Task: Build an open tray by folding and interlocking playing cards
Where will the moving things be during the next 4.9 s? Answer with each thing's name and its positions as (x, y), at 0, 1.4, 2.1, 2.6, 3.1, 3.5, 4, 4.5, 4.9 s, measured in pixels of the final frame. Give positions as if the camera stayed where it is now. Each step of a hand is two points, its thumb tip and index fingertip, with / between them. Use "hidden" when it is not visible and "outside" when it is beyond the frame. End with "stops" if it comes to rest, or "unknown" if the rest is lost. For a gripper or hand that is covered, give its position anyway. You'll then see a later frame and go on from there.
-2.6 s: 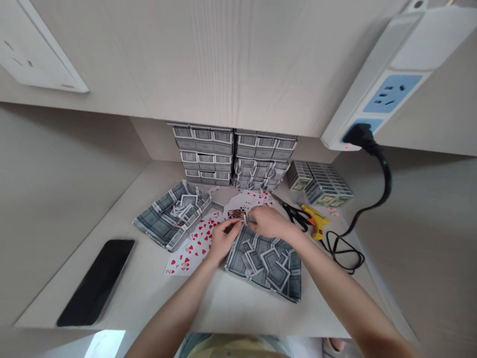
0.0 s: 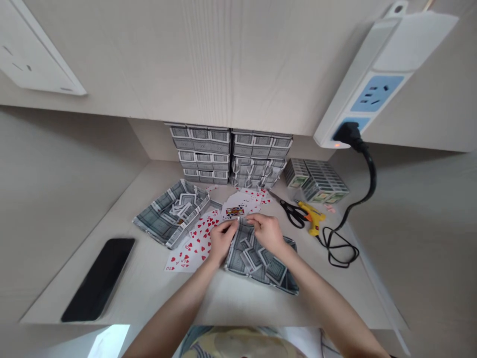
right hand: (254, 222)/(243, 219) (248, 221)/(243, 221) (248, 223)/(241, 223) (246, 225)/(242, 227) (244, 227)/(240, 227) (246, 252)/(251, 242) (244, 261)/(246, 244) (260, 248)/(261, 241) (260, 250)/(262, 239)

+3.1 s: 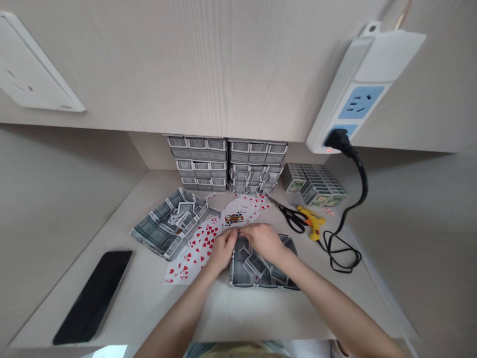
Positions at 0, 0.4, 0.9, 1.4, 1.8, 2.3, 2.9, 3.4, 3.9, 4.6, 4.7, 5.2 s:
folded grey playing card: hidden hidden (254, 257) (256, 255) (255, 249) (270, 236) (266, 233) (264, 233) (258, 233) (262, 231) stops
left hand: (236, 233)/(243, 230) (238, 233)/(245, 231) (237, 233)/(243, 235) (237, 233)/(243, 237) (237, 233)/(243, 235) (251, 232)/(255, 226) (257, 234)/(259, 235) (258, 239)/(259, 235) (256, 239)/(256, 234) stops
right hand: (244, 235)/(240, 235) (247, 261)/(252, 250) (245, 271)/(246, 253) (261, 256)/(262, 250) (262, 258)/(263, 247) (278, 238)/(272, 234) (275, 234)/(269, 233) (273, 234)/(268, 233) (266, 236)/(264, 238) (270, 234)/(264, 234) (274, 232)/(267, 234) (275, 233)/(268, 233)

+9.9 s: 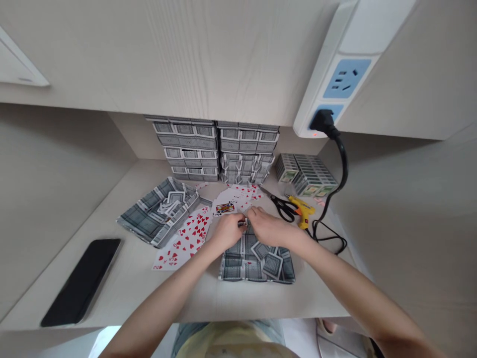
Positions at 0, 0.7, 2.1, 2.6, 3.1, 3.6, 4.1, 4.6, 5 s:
right hand: (260, 228)/(249, 223) (262, 221)/(262, 225) (261, 222)/(256, 224) (262, 222)/(255, 223) (261, 222)/(256, 223) (260, 221)/(256, 222) (260, 224)/(256, 225) stops

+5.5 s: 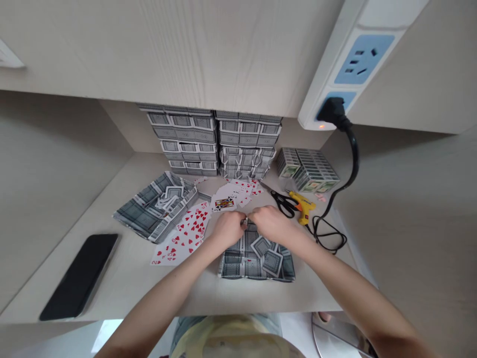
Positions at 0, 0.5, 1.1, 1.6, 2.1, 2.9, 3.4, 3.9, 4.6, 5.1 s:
tray of interlocked playing cards: (256, 252) (256, 253) (256, 253) (256, 255) (256, 255) (256, 254) (253, 251) (247, 247) (244, 245) (243, 247)
left hand: (245, 226)/(245, 225) (249, 225)/(247, 226) (250, 225)/(249, 226) (251, 227)/(248, 227) (252, 228)/(248, 228) (251, 226)/(248, 229) (244, 224)/(245, 223) (239, 218)/(239, 221) (222, 225)/(228, 221) (236, 218)/(242, 217)
right hand: (257, 223)/(254, 224) (260, 224)/(252, 223) (258, 226)/(252, 225) (262, 226)/(253, 228) (259, 228)/(250, 226) (260, 225)/(256, 225) (262, 221)/(259, 214) (262, 227)/(260, 211) (251, 212)/(249, 214) (256, 222)/(250, 221)

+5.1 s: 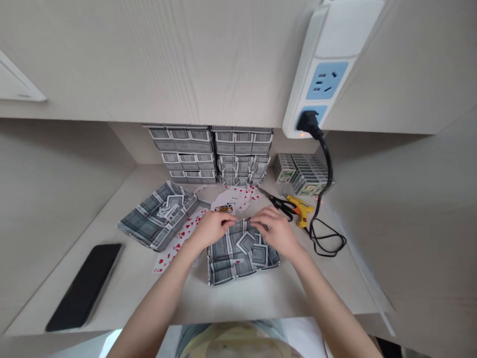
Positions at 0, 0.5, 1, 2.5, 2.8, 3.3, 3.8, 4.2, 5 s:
folded grey playing card: (246, 243) (239, 242) (251, 219) (247, 221) (247, 221) (244, 221) stops
left hand: (234, 223)/(240, 222) (230, 223)/(235, 222) (241, 225)/(246, 222) (241, 226)/(244, 225) (241, 227)/(244, 225) (240, 227)/(242, 224) (243, 227)/(241, 229) (243, 225)/(243, 229) (244, 229)/(245, 226)
right hand: (253, 226)/(247, 225) (246, 250)/(240, 247) (258, 219)/(253, 220) (259, 220)/(257, 220) (260, 220)/(257, 221) (253, 222)/(249, 223) (255, 221)/(250, 227) (255, 220)/(253, 223) (257, 220)/(253, 224)

